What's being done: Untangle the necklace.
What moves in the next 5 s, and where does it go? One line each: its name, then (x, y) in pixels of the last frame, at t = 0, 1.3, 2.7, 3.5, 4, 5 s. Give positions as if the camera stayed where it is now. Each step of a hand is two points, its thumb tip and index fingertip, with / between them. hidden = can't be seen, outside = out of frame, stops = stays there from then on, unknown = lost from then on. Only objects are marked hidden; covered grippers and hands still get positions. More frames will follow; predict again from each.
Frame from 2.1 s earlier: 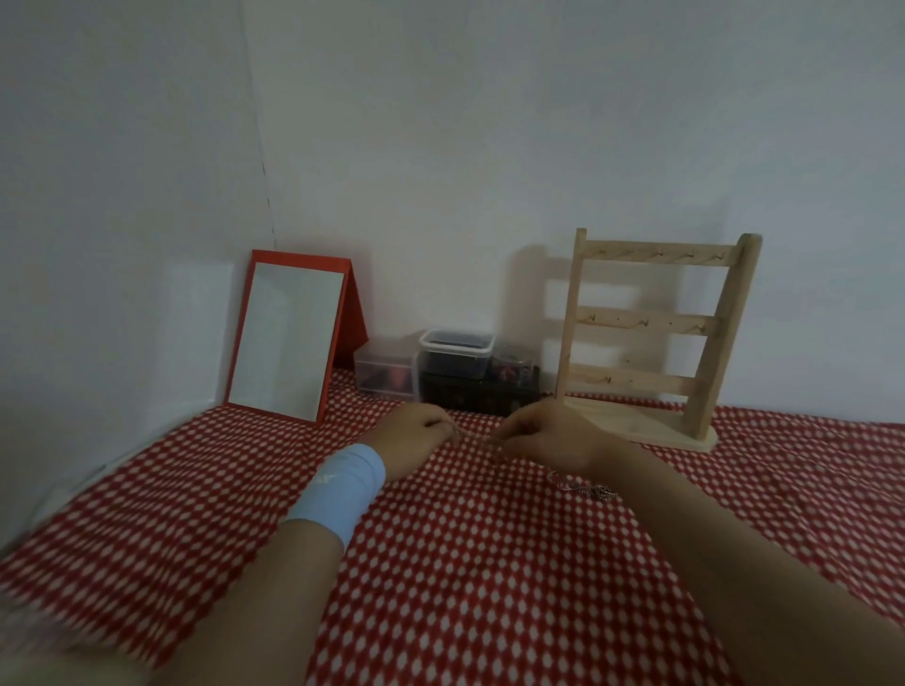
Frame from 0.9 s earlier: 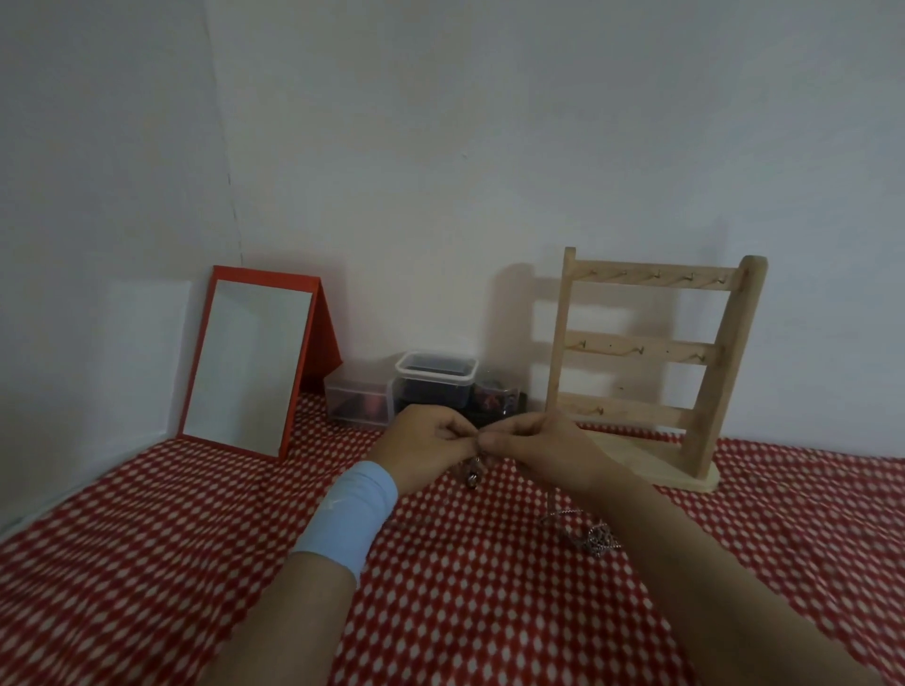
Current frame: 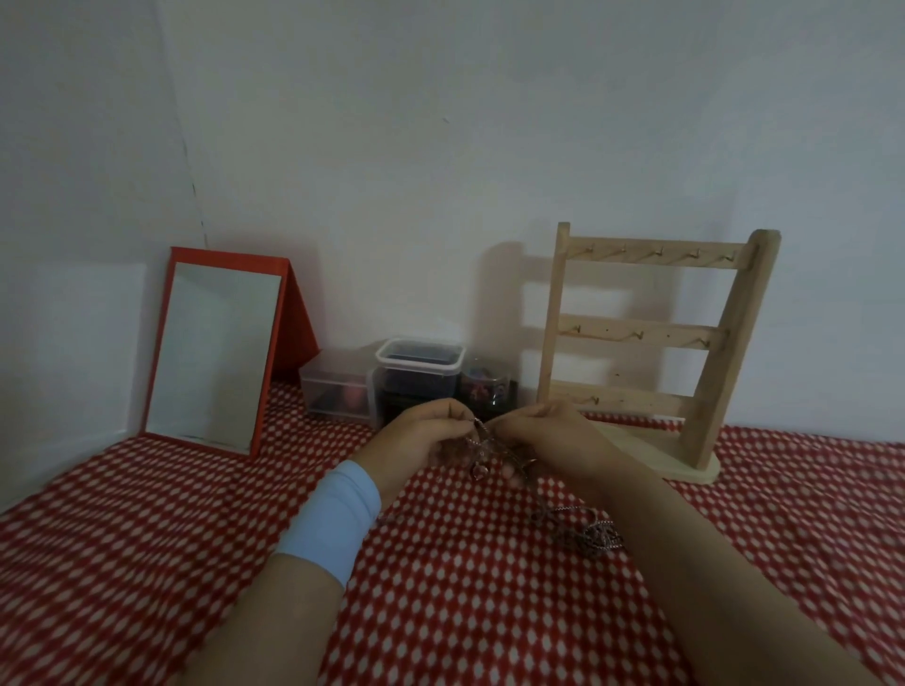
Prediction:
silver chain necklace with ring pendant: (481, 450) (476, 519) (464, 521) (435, 528) (509, 523) (535, 528)
left hand: (469, 428)/(476, 434) (388, 452)/(384, 447) (443, 515)/(451, 517) (410, 520)/(414, 533) (481, 513)/(506, 512) (540, 536)/(546, 539)
right hand: (495, 433)/(481, 438) (587, 418)/(565, 372) (482, 521)/(482, 512) (461, 528)/(462, 518) (533, 529)/(522, 506) (542, 531)/(547, 538)

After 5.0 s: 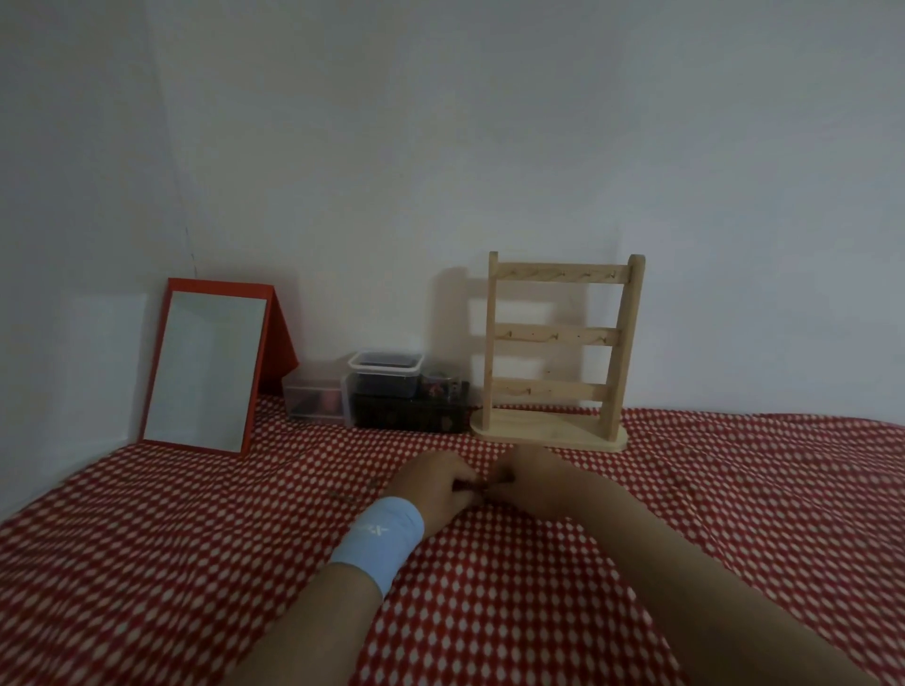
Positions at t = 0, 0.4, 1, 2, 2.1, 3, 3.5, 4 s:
silver chain necklace with ring pendant: (479, 487) (470, 465) (460, 469) (451, 455) (451, 445) (418, 423) (437, 430) (431, 433)
left hand: (482, 491)/(487, 494) (473, 440)/(471, 439) (458, 437)/(465, 464) (436, 421)/(440, 437) (430, 407)/(444, 424) (374, 384)/(367, 392) (436, 363)/(452, 361) (430, 357)/(441, 359)
right hand: (485, 489)/(490, 495) (481, 448)/(481, 471) (485, 428)/(484, 451) (455, 438)/(446, 449) (460, 436)/(453, 451) (468, 424)/(463, 456) (442, 418)/(428, 419) (433, 377)/(433, 400)

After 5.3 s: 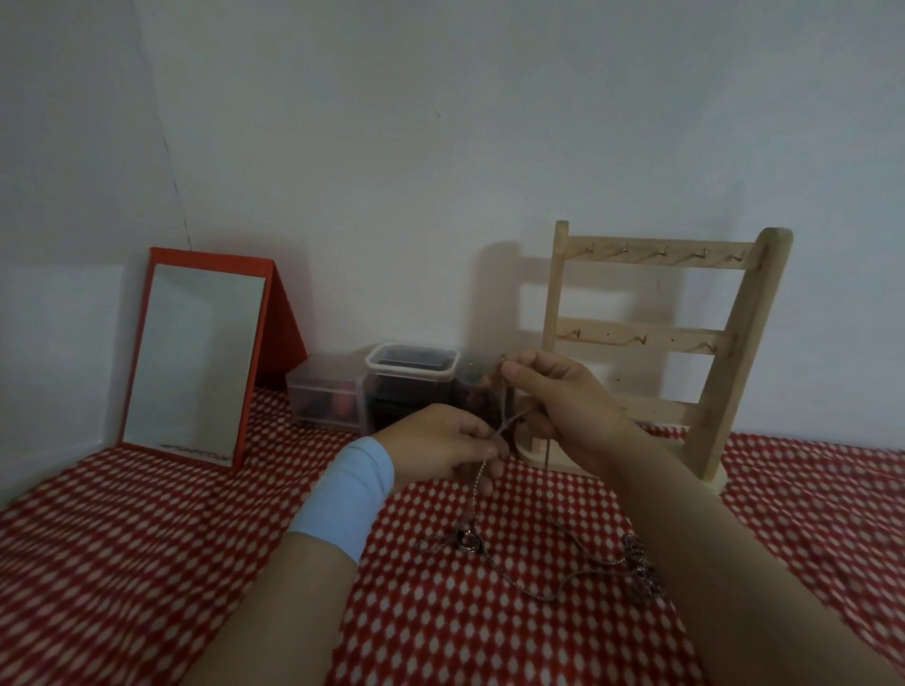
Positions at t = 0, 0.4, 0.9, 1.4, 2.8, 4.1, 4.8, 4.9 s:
silver chain necklace with ring pendant: (484, 467) (474, 431) (472, 438) (464, 448) (464, 452) (473, 452) (456, 458) (454, 461)
left hand: (497, 447)/(508, 456) (472, 410)/(479, 432) (466, 406)/(476, 423) (468, 405)/(459, 437) (465, 401)/(474, 418) (476, 408)/(477, 407) (454, 407)/(465, 419) (453, 402)/(461, 416)
right hand: (508, 367)/(497, 379) (513, 378)/(499, 401) (500, 432)/(483, 415) (476, 416)/(474, 425) (474, 405)/(475, 428) (476, 396)/(475, 415) (461, 410)/(459, 412) (461, 416)/(457, 427)

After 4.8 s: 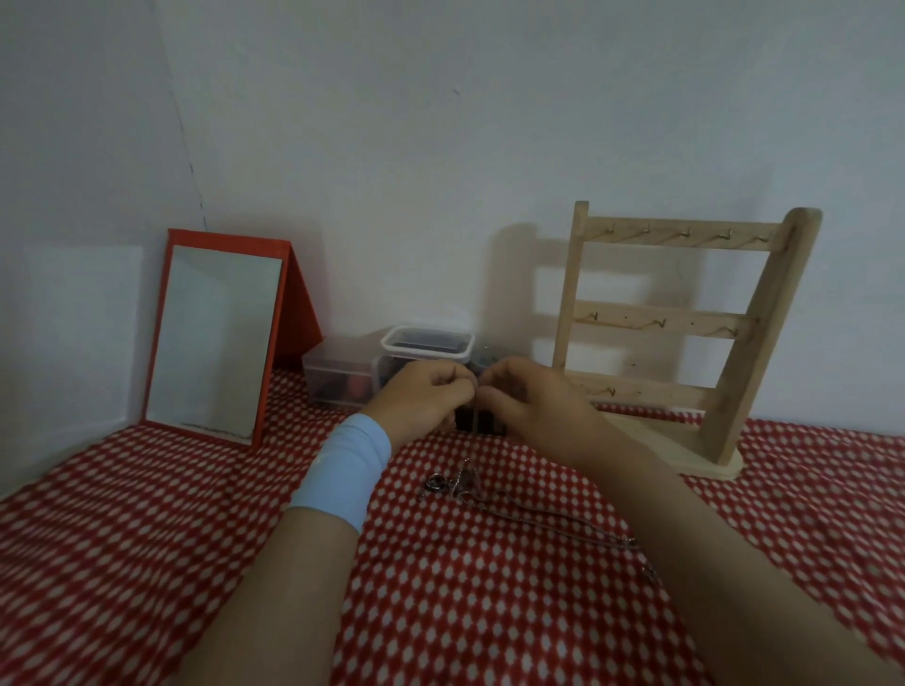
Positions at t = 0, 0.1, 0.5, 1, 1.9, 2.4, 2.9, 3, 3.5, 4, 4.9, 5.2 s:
silver chain necklace with ring pendant: (472, 438) (470, 441) (483, 438) (473, 418) (333, 498) (421, 512) (414, 494) (415, 478) (395, 478) (440, 461) (438, 505) (385, 508)
left hand: (470, 389)/(481, 400) (469, 383)/(477, 397) (473, 362)/(484, 361) (456, 398)/(444, 429) (236, 460)/(215, 456) (389, 512)/(406, 500) (387, 467)/(396, 480) (394, 453)/(402, 462) (398, 443)/(408, 450) (443, 468)/(441, 483) (392, 491)/(408, 493) (389, 456)/(407, 463)
right hand: (478, 392)/(475, 394) (477, 397)/(473, 408) (498, 356)/(493, 391) (502, 408)/(507, 408) (373, 392)/(381, 411) (435, 513)/(439, 505) (432, 498)/(429, 490) (432, 498)/(429, 480) (403, 499)/(402, 446) (422, 486)/(438, 479) (503, 440)/(515, 474) (407, 477)/(383, 465)

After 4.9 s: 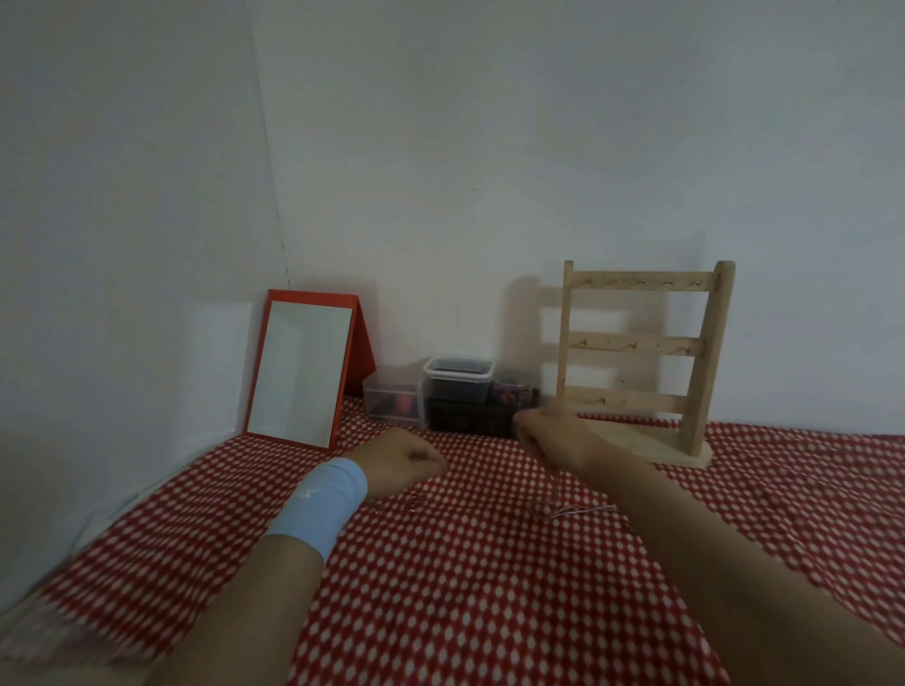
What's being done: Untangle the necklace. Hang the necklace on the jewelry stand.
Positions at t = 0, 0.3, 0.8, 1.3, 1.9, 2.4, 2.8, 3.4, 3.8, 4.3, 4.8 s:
silver chain necklace with ring pendant: (474, 474) (440, 469) (499, 425) (575, 411) (622, 324) (665, 359) (671, 366) (713, 299) (706, 313) (694, 344) (686, 343)
left hand: (443, 463)/(453, 467) (442, 433)/(454, 438) (474, 441)/(473, 456) (574, 394)/(569, 405) (582, 286)/(578, 298) (695, 280)/(690, 239) (710, 295)/(726, 284) (673, 257)/(674, 268) (665, 267)/(666, 284) (683, 329)/(675, 347) (681, 335)/(683, 361)
right hand: (518, 429)/(527, 450) (454, 448)/(437, 443) (529, 405)/(519, 421) (607, 438)/(590, 403) (670, 333)/(694, 350) (720, 305)/(695, 306) (712, 291)/(697, 280) (755, 270)/(758, 279) (732, 279)/(724, 298) (700, 351)/(697, 363) (696, 348)/(689, 375)

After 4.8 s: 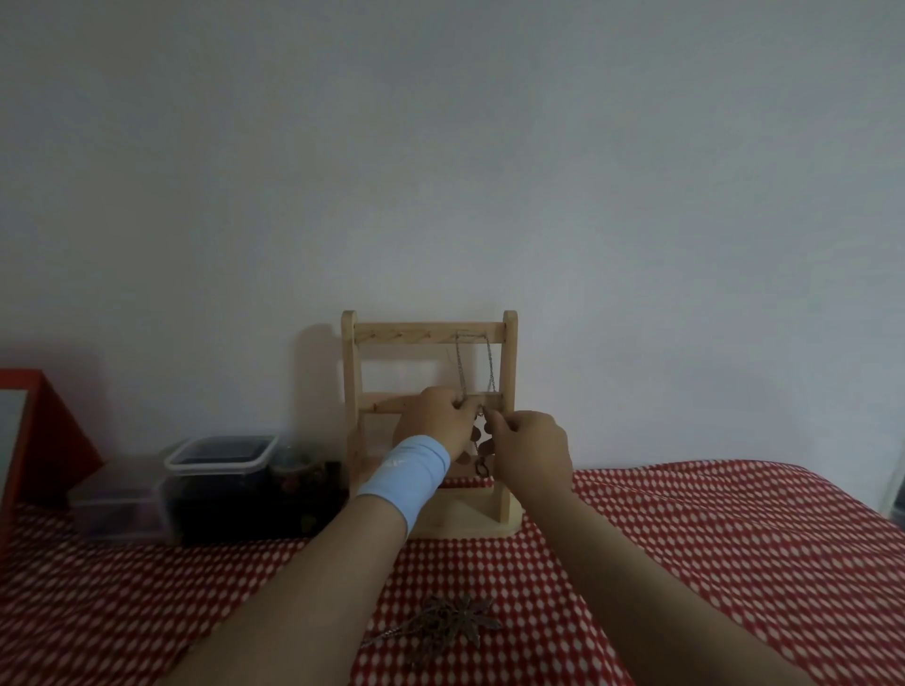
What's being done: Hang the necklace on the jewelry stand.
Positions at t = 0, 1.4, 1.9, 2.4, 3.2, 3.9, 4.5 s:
tangled bunch of silver necklaces: (447, 624) (398, 615) (389, 632) (385, 555) (385, 561) (314, 600) (323, 615)
left hand: (474, 394)/(478, 423) (310, 596)/(299, 620) (379, 616)/(383, 604) (380, 539)/(380, 545) (377, 557)/(384, 535) (311, 528)/(309, 536) (332, 581)/(357, 556)
right hand: (491, 407)/(486, 438) (402, 615)/(389, 593) (392, 634)/(390, 618) (396, 552)/(394, 568) (381, 518)/(371, 548) (447, 564)/(470, 564) (362, 616)/(364, 608)

